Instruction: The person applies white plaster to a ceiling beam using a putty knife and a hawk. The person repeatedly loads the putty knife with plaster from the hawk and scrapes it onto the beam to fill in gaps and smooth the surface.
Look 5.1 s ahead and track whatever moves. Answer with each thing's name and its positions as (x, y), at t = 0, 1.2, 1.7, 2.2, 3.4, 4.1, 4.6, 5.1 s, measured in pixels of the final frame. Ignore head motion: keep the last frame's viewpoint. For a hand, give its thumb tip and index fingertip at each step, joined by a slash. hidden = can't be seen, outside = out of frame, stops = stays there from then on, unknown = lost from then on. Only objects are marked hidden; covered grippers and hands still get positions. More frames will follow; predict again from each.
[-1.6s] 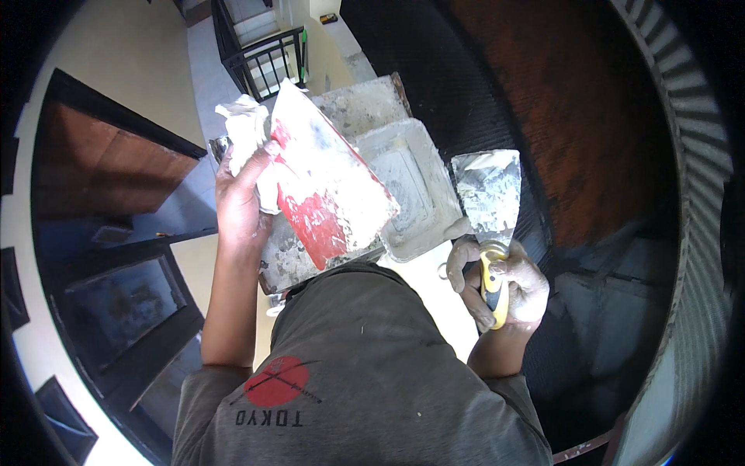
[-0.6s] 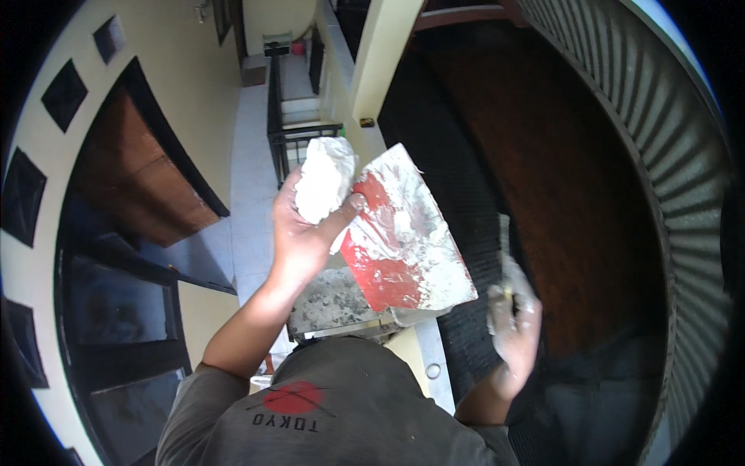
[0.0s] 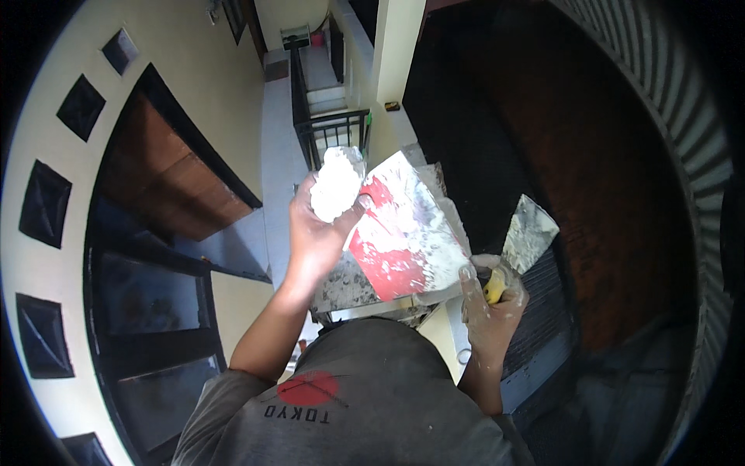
red plastic plaster scraper: (405, 233) (377, 255) (363, 267) stops
yellow-handled putty knife: (517, 254) (489, 260) (498, 247) (522, 254) (554, 283) (524, 248) (540, 263) (529, 259)
crumpled white plastic plaster bag: (338, 186) (381, 234) (444, 252) (461, 235) (478, 241) (462, 250) (461, 242) (431, 255)
left hand: (361, 205)/(346, 183) (349, 222)/(384, 225) (409, 241)/(428, 262) (434, 271)/(439, 226) (459, 275)/(458, 209) (431, 254)/(440, 233) (448, 264)/(452, 228) (418, 269)/(428, 253)
right hand: (462, 284)/(474, 270) (440, 300)/(443, 257) (415, 290)/(429, 267) (444, 261)/(478, 234) (499, 256)/(509, 249) (447, 284)/(469, 228) (463, 263)/(482, 235) (442, 276)/(458, 247)

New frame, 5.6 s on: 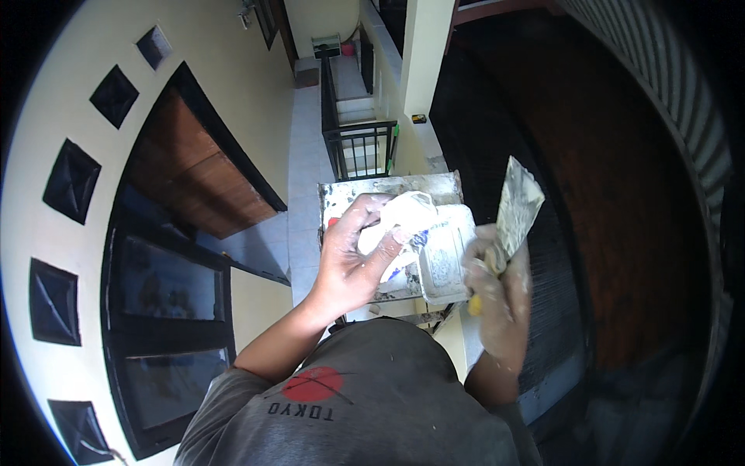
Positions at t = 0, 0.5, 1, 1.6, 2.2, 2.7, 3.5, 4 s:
yellow-handled putty knife: (504, 239) (491, 291) (501, 305) (505, 311) (502, 306) (501, 303) stops
crumpled white plastic plaster bag: (398, 224) (352, 229) (369, 236) (375, 230) (382, 238) (366, 235) stops
left hand: (403, 236)/(402, 211) (345, 233)/(347, 215) (362, 256)/(369, 212) (361, 236)/(364, 213) (371, 240)/(373, 229) (355, 238)/(361, 228) (365, 242)/(370, 230) (361, 242)/(364, 231)
right hand: (471, 270)/(480, 232) (484, 322)/(500, 283) (491, 337)/(507, 305) (489, 332)/(508, 311) (487, 328)/(503, 305) (486, 324)/(500, 301) stops

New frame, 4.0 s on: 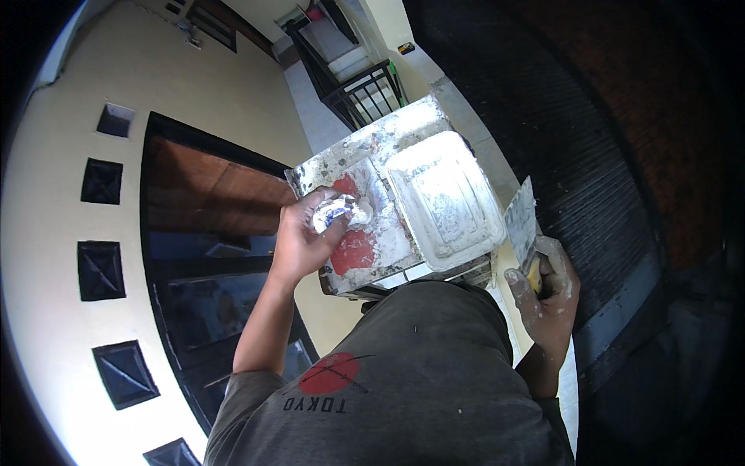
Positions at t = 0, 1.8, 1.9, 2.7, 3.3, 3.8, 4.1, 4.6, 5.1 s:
red plastic plaster scraper: (365, 224) (365, 224) (365, 224) (357, 216) (325, 206) (327, 207) (333, 213) (337, 205) (326, 189)
yellow-handled putty knife: (525, 242) (542, 239) (541, 239) (544, 238) (482, 203) (432, 187) (426, 189) (398, 176) (383, 185)
crumpled white plastic plaster bag: (341, 213) (392, 124) (391, 123) (369, 137) (369, 137) (369, 137) (369, 137) (369, 137) hidden
left hand: (344, 218)/(343, 205) (397, 145)/(399, 95) (395, 144)/(397, 94) (338, 244)/(330, 183) (302, 195)/(309, 179) (270, 178)/(305, 178) (278, 166)/(308, 170) (281, 161)/(308, 163) (266, 166)/(301, 156)
right hand: (513, 275)/(525, 241) (528, 274)/(543, 240) (528, 275)/(543, 240) (535, 273)/(547, 239) (507, 230)/(497, 190) (473, 207)/(464, 184) (470, 203)/(461, 182) (457, 197)/(420, 165) (451, 223)/(393, 198)

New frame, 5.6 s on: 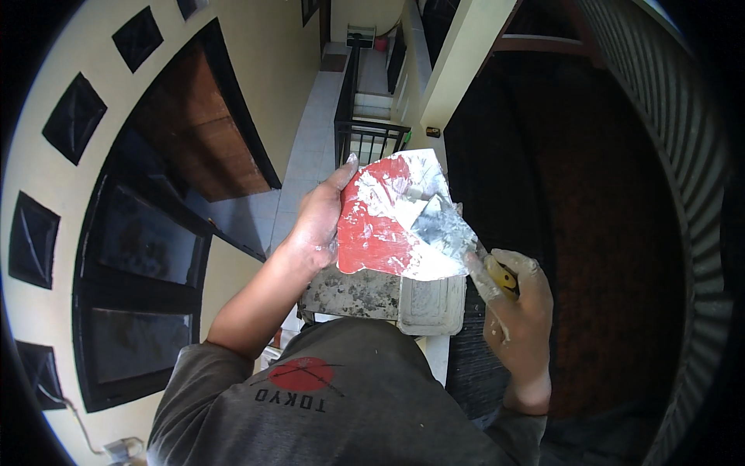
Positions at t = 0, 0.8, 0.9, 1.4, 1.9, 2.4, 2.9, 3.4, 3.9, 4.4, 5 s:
red plastic plaster scraper: (398, 217) (423, 207) (426, 205) (419, 210) (424, 196) (419, 147) (430, 184) (445, 201) (424, 203) (423, 210) (400, 155)
yellow-handled putty knife: (463, 245) (499, 244) (502, 245) (485, 238) (491, 246) (544, 272) (484, 251) (505, 241) (510, 219) (491, 254) (535, 251)
left hand: (355, 166)/(388, 177) (368, 204)/(407, 182) (371, 207)/(409, 182) (363, 205)/(401, 174) (375, 196)/(401, 172) (385, 177)/(395, 149) (414, 228)/(428, 212) (394, 232)/(433, 191) (375, 198)/(407, 173) (379, 204)/(415, 175) (369, 191)/(384, 169)
right hand: (490, 300)/(472, 263) (495, 260)/(494, 239) (497, 258)/(496, 237) (498, 260)/(492, 243) (505, 275)/(501, 258) (548, 297)/(561, 261) (503, 282)/(498, 250) (525, 266)/(517, 234) (511, 256)/(521, 227) (498, 277)/(496, 259) (549, 278)/(533, 257)

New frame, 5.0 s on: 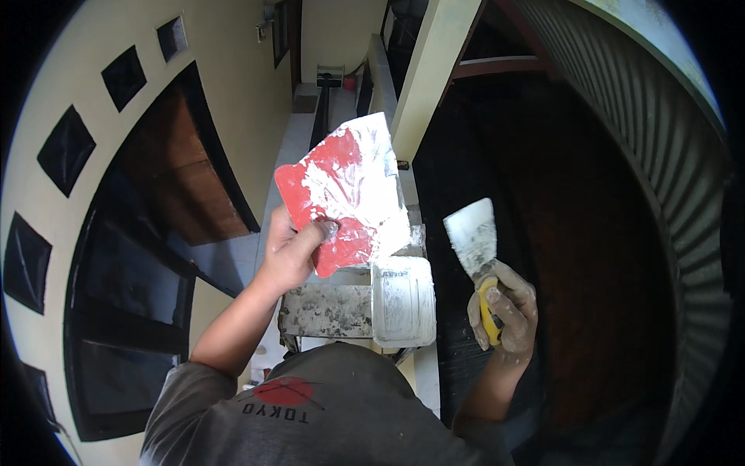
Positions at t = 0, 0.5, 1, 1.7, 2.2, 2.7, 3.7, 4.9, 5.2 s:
red plastic plaster scraper: (347, 195) (370, 216) (391, 240) (358, 217) (356, 226) (337, 178) (402, 246) (320, 223) (319, 220)
yellow-handled putty knife: (480, 266) (448, 264) (445, 267) (435, 249) (442, 264) (468, 267) (457, 278) (702, 177) (699, 154)
left hand: (325, 227)/(336, 208) (343, 257)/(360, 237) (339, 263)/(382, 228) (319, 214)/(340, 191) (315, 220)/(341, 197) (314, 201)/(320, 179) (345, 271)/(385, 236) (296, 227)/(301, 211) (294, 224)/(301, 210)
right hand: (496, 288)/(480, 271) (469, 286)/(450, 277) (457, 280)/(441, 277) (449, 268)/(443, 244) (455, 287)/(445, 260) (476, 290)/(468, 270) (469, 284)/(450, 287) (710, 189)/(698, 177) (703, 157)/(695, 152)

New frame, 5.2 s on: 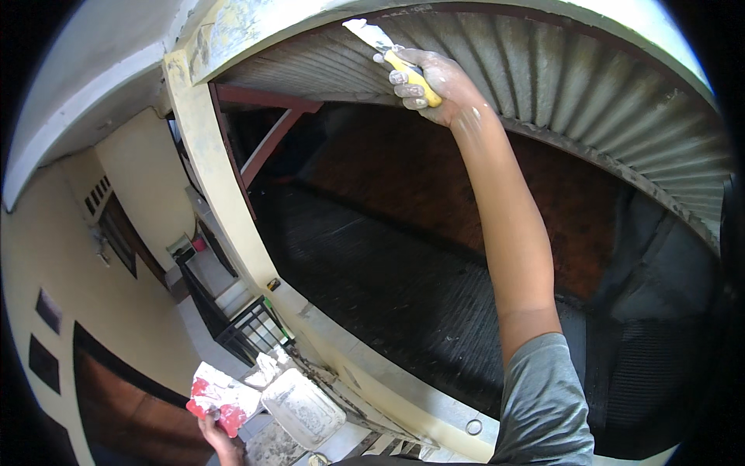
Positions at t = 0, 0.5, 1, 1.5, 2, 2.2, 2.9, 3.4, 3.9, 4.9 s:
red plastic plaster scraper: (222, 398) (224, 397) (224, 397) (223, 395) (223, 396) (223, 397) (223, 395) (195, 368) (186, 373) (213, 374)
yellow-handled putty knife: (391, 58) (381, 39) (389, 26) (405, 18) (425, 13) (435, 14) (441, 43) (261, 260) (249, 337) (300, 373)
left hand: (210, 414)/(207, 400) (211, 414)/(207, 399) (213, 411)/(208, 397) (214, 411)/(207, 396) (212, 410)/(206, 396) (213, 410)/(207, 395) (209, 408)/(203, 394) (178, 389)/(178, 374) (169, 402)/(166, 369) (179, 363)/(194, 358)
right hand: (397, 53)/(387, 62) (384, 33)/(371, 45) (393, 15)/(379, 30) (408, 8)/(395, 21) (430, 3)/(419, 19) (441, 1)/(431, 15) (452, 37)/(427, 49) (281, 248)/(264, 271) (265, 347)/(267, 350) (320, 379)/(301, 365)

